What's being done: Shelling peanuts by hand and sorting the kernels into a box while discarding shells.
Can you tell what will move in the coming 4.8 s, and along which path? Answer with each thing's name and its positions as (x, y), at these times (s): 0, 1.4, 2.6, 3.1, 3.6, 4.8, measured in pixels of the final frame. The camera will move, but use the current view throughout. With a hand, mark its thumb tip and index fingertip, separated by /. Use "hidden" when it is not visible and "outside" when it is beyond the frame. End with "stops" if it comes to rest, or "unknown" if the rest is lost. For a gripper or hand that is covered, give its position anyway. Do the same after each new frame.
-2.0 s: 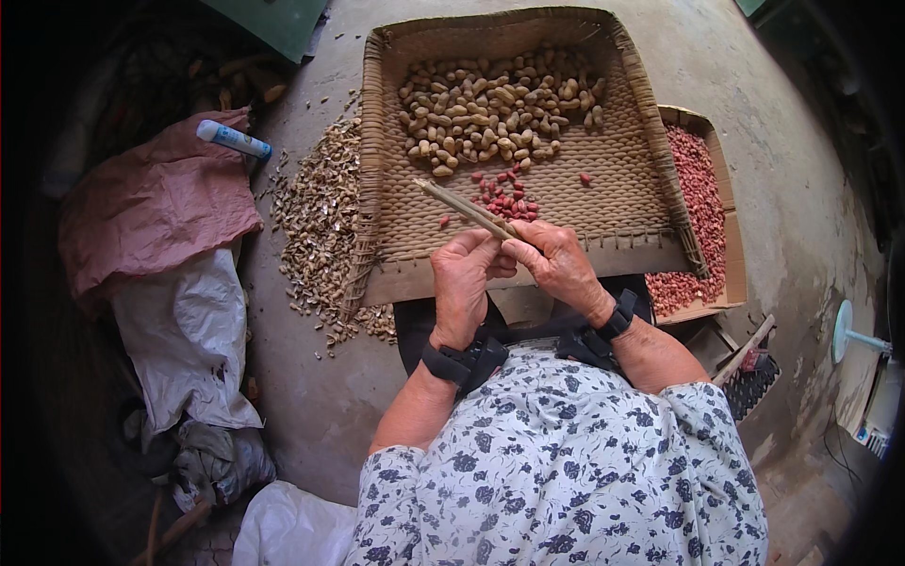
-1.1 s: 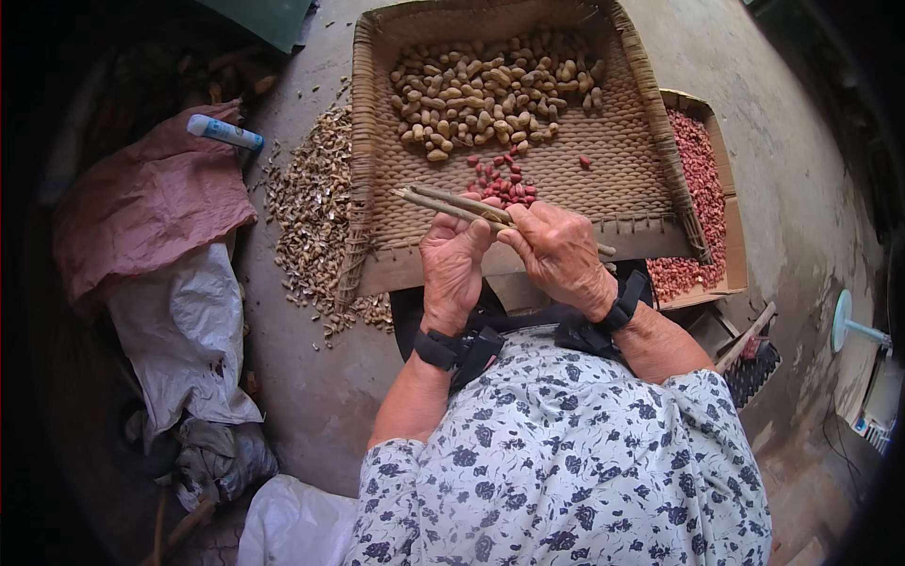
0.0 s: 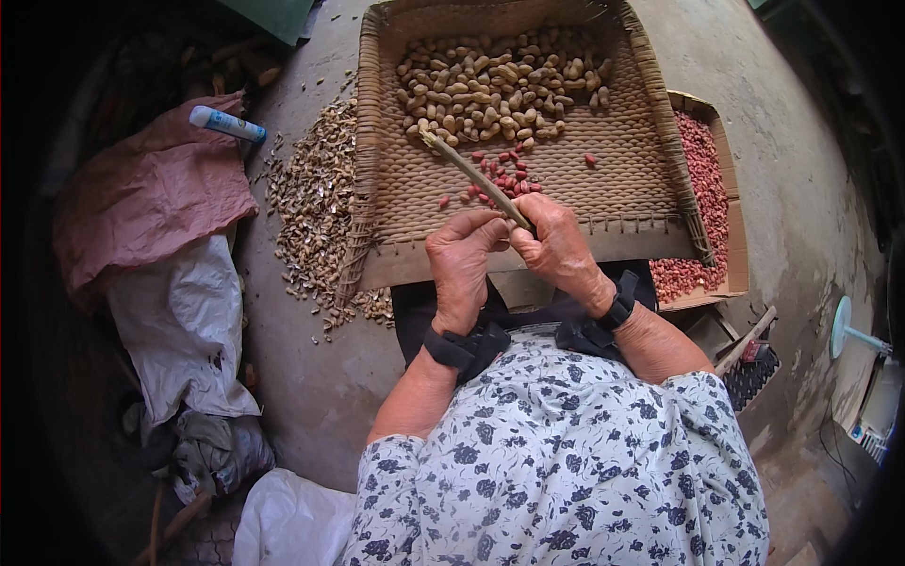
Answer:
folded bamboo cracking tongs: (501, 200) (532, 176) (526, 169) (527, 119) (521, 167) (533, 172)
peanut pod: (508, 224) (514, 206) (498, 204) hidden hidden hidden
left hand: (501, 223)/(503, 215) (510, 205)/(512, 208) (457, 192)/(481, 196) (475, 199)/(484, 205) (494, 201)/(499, 193) (499, 213)/(502, 207)
right hand: (512, 230)/(516, 219) (517, 212)/(522, 210) (514, 195)/(512, 194) (526, 142)/(541, 137) (503, 200)/(502, 194) (525, 186)/(509, 198)

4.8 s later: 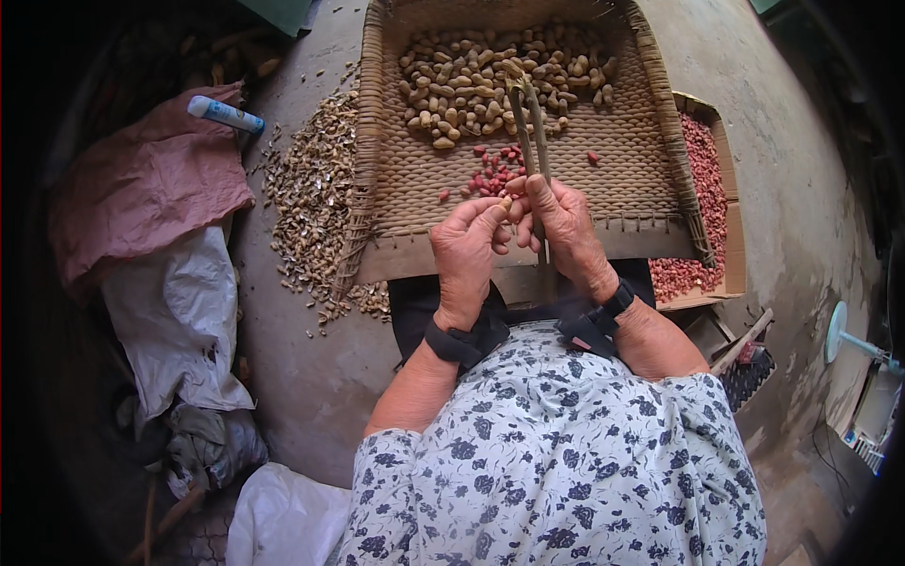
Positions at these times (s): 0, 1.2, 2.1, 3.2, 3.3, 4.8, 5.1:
folded bamboo cracking tongs: (536, 167) (495, 204) (515, 185) (519, 192) (521, 190) (522, 171) (561, 103)
left hand: (501, 208)/(504, 202) (490, 213)/(495, 211) (505, 216)/(509, 211) (505, 215)/(512, 214) (504, 214)/(512, 213) (474, 188)/(484, 188) (470, 191)/(482, 195)
right hand: (528, 181)/(511, 193) (509, 228)/(510, 219) (516, 211)/(513, 206) (518, 216)/(517, 221) (517, 215)/(516, 221) (510, 190)/(508, 194) (574, 127)/(567, 116)

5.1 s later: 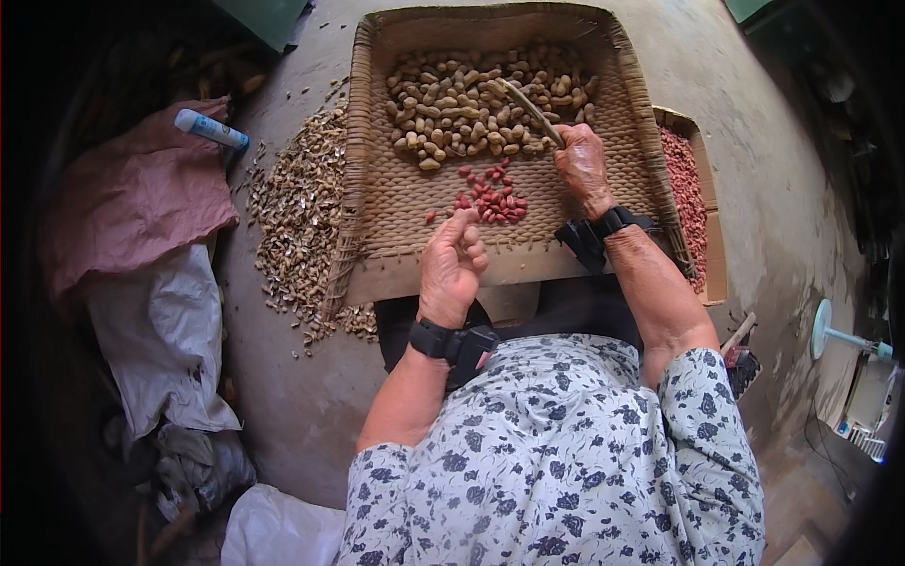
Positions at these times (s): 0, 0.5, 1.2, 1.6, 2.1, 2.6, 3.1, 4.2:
folded bamboo cracking tongs: (544, 123) (524, 153) (529, 191) (526, 193) (493, 214) (495, 220) (485, 222) (515, 195)
peanut pod: hidden (513, 172) (500, 203) (492, 211) (490, 225) (491, 230) (487, 230) (497, 223)
left hand: (457, 211)/(469, 215) (471, 212)/(466, 206) (463, 221)/(470, 206) (493, 221)/(495, 213) (491, 230)/(494, 222) (493, 235)/(498, 224) (486, 234)/(483, 227) (487, 230)/(487, 221)
right hand: (557, 146)/(550, 135) (519, 176)/(521, 172) (514, 203)/(507, 200) (506, 211)/(499, 209) (498, 239)/(497, 211) (503, 239)/(503, 225) (497, 246)/(493, 236) (507, 226)/(509, 203)

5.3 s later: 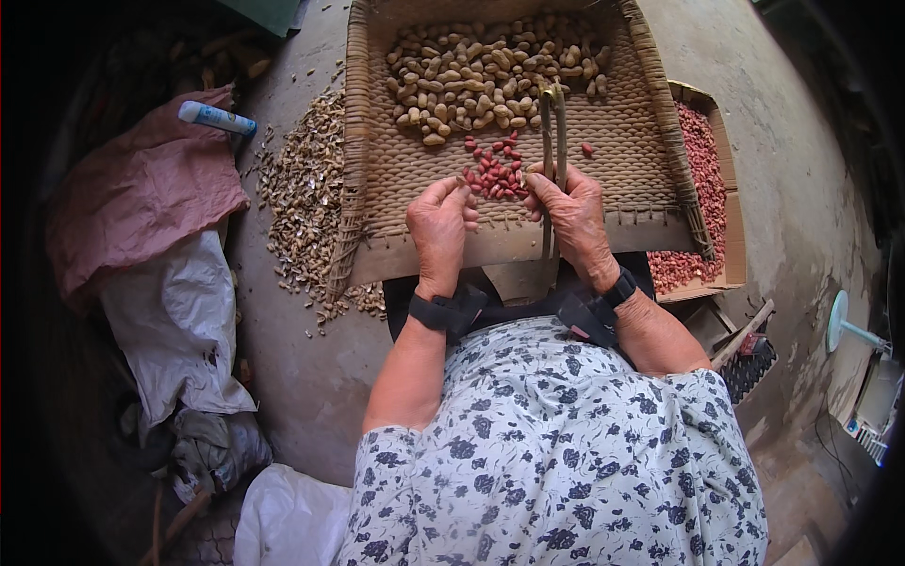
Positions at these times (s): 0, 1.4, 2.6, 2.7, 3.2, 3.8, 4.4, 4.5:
folded bamboo cracking tongs: (554, 167) (651, 115) (486, 135) (471, 142) (466, 171) (482, 152) (490, 143) (498, 144)
left hand: (465, 186)/(467, 181) (232, 231)/(270, 202) (485, 192)/(493, 188) (485, 193)/(493, 189) (491, 199)/(496, 195) (491, 200)/(500, 197) (487, 197)/(503, 193) (485, 196)/(503, 193)
right hand: (530, 175)/(528, 174) (608, 126)/(607, 123) (507, 195)/(499, 178) (510, 197)/(502, 179) (507, 210)/(501, 192) (504, 211)/(495, 184) (499, 215)/(500, 191) (500, 215)/(501, 193)

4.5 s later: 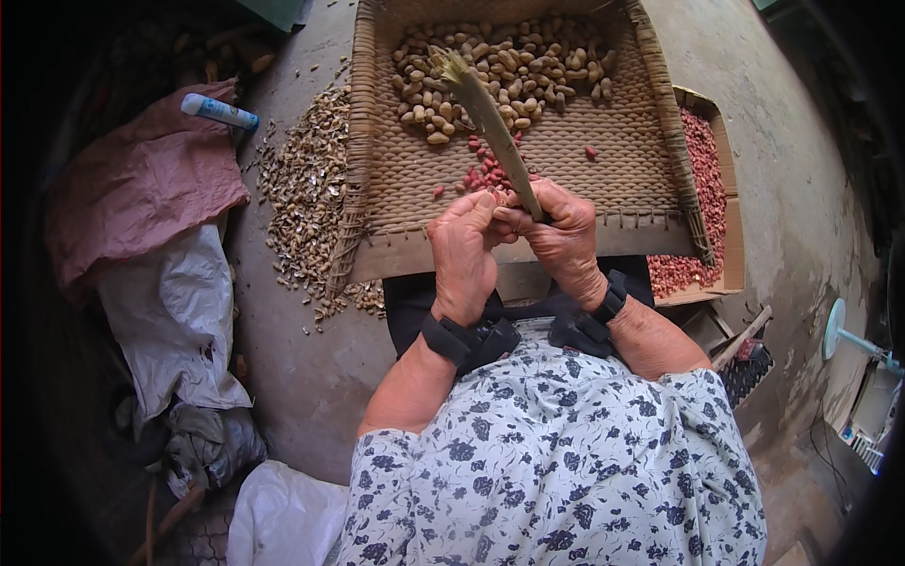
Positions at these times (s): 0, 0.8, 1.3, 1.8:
folded bamboo cracking tongs: (502, 144) (516, 87) (509, 98) (492, 132)
peanut pod: hidden (530, 130) (500, 148) (488, 182)
left hand: (488, 196)/(505, 194) (447, 168)/(452, 170) (446, 167)/(462, 173) (487, 187)/(488, 180)
right hand: (502, 216)/(504, 194) (526, 126)/(531, 118) (511, 151)/(514, 142) (509, 193)/(505, 171)

